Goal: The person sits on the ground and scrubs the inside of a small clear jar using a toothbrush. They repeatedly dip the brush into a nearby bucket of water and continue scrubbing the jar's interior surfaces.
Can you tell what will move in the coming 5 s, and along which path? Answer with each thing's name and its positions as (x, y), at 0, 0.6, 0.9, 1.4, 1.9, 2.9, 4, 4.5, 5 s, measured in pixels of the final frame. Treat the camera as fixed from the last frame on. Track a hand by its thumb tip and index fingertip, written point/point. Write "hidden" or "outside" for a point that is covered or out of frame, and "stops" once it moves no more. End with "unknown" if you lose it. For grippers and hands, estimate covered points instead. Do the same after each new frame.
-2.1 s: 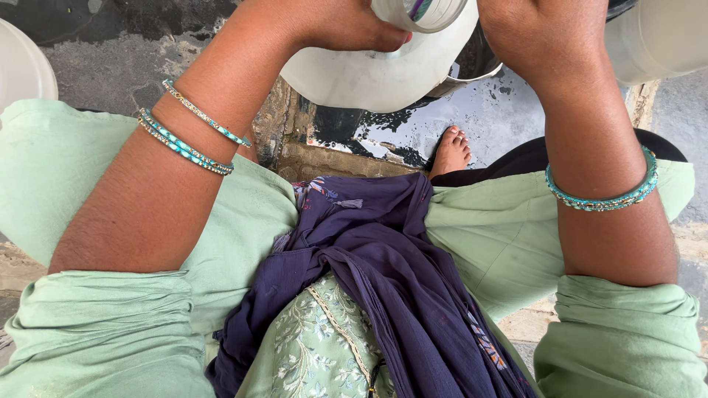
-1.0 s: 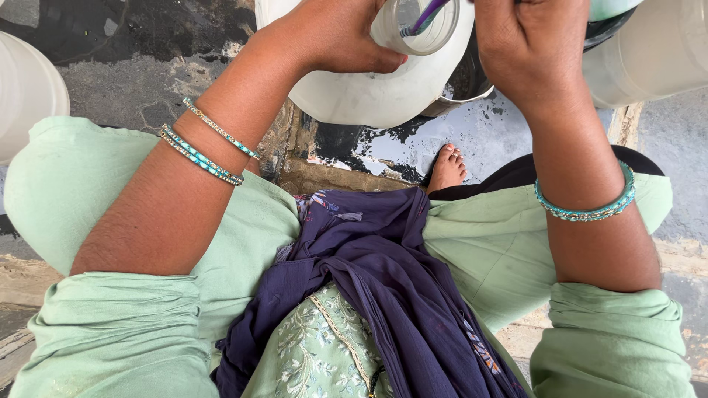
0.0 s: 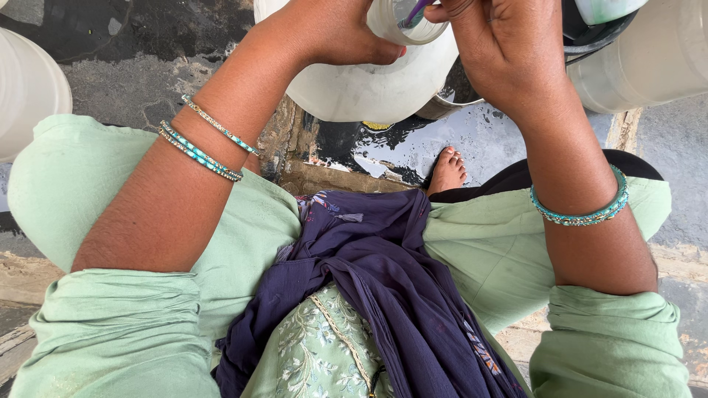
purple and teal toothbrush: (418, 9) (428, 7) (429, 9) (435, 8) (439, 12) (439, 22) (433, 31) (421, 22) (421, 8)
right hand: outside/(444, 10) outside outside/(432, 0) outside outside/(439, 1) (468, 12)/(438, 14) (462, 24)/(435, 24) (451, 8)/(431, 17) outside/(443, 5)

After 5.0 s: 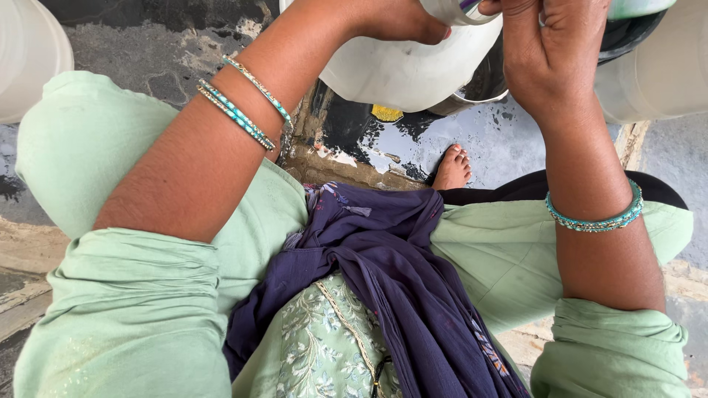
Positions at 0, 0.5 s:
purple and teal toothbrush: (470, 4) (518, 7)
right hand: outside/(492, 4) (581, 4)/(553, 14)

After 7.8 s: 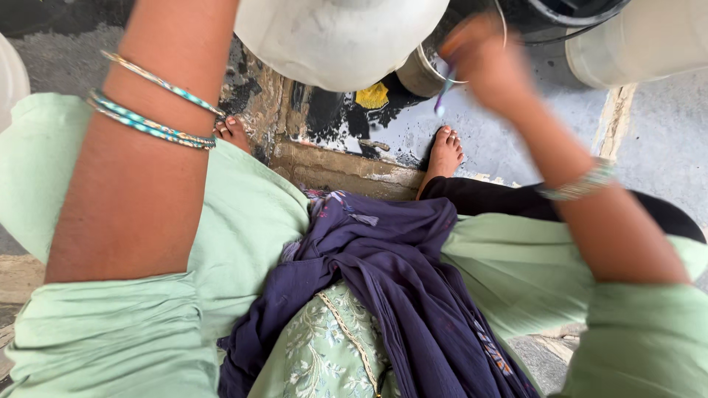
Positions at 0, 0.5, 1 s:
purple and teal toothbrush: (449, 77) (409, 117) (394, 143)
right hand: (469, 58)/(454, 58) (376, 122)/(369, 117) (350, 153)/(354, 148)

